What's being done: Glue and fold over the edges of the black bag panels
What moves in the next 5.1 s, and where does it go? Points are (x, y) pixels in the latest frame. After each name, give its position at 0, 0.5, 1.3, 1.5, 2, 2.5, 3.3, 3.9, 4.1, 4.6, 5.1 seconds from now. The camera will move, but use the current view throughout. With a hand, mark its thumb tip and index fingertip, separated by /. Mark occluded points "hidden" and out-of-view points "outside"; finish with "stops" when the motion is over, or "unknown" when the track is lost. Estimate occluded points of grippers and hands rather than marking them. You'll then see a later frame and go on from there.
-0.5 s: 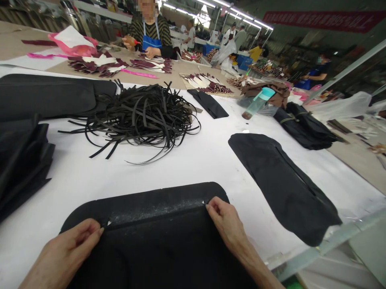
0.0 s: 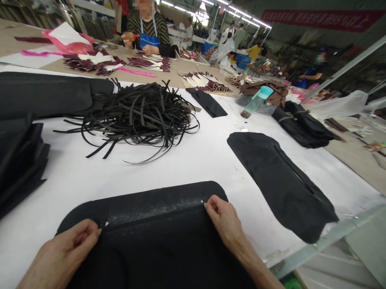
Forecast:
thin black strip: hidden hidden hidden hidden hidden outside (159, 223) (162, 205) (163, 205) (162, 205) (159, 205)
right hand: (208, 203)/(212, 213) (208, 204)/(212, 211) (173, 230)/(159, 216) (173, 230)/(160, 216) (207, 225)/(193, 211) (186, 239)/(187, 237) (201, 210)/(206, 220) (202, 196)/(205, 201) stops

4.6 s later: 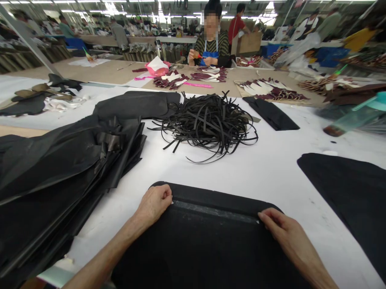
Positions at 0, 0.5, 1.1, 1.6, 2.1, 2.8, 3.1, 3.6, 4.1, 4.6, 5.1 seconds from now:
black bag panel with glued slit: (211, 244) (211, 244) (211, 244) (211, 244) (211, 244) (211, 244) (211, 244) (211, 244) (211, 244) (210, 242) (216, 254)
thin black strip: (216, 206) (213, 205) (217, 207) (217, 206) (208, 205) (211, 206) (215, 206) (211, 206) (210, 206) hidden hidden
left hand: (168, 197)/(169, 201) (169, 197)/(174, 197) (163, 212)/(185, 202) (169, 213)/(194, 202) (173, 214)/(195, 202) (189, 215)/(207, 206) (190, 214)/(210, 207) (153, 208)/(170, 199) (194, 249)/(212, 242) (192, 247)/(214, 240) (207, 234)/(223, 235)
right hand: (259, 213)/(262, 225) (262, 213)/(265, 225) (264, 215)/(265, 224) (265, 217)/(269, 221) (223, 222)/(214, 207) (223, 226)/(215, 206) (255, 231)/(245, 214) (272, 232)/(258, 219) (217, 199)/(216, 195) (223, 201)/(225, 207) (252, 204)/(244, 209)

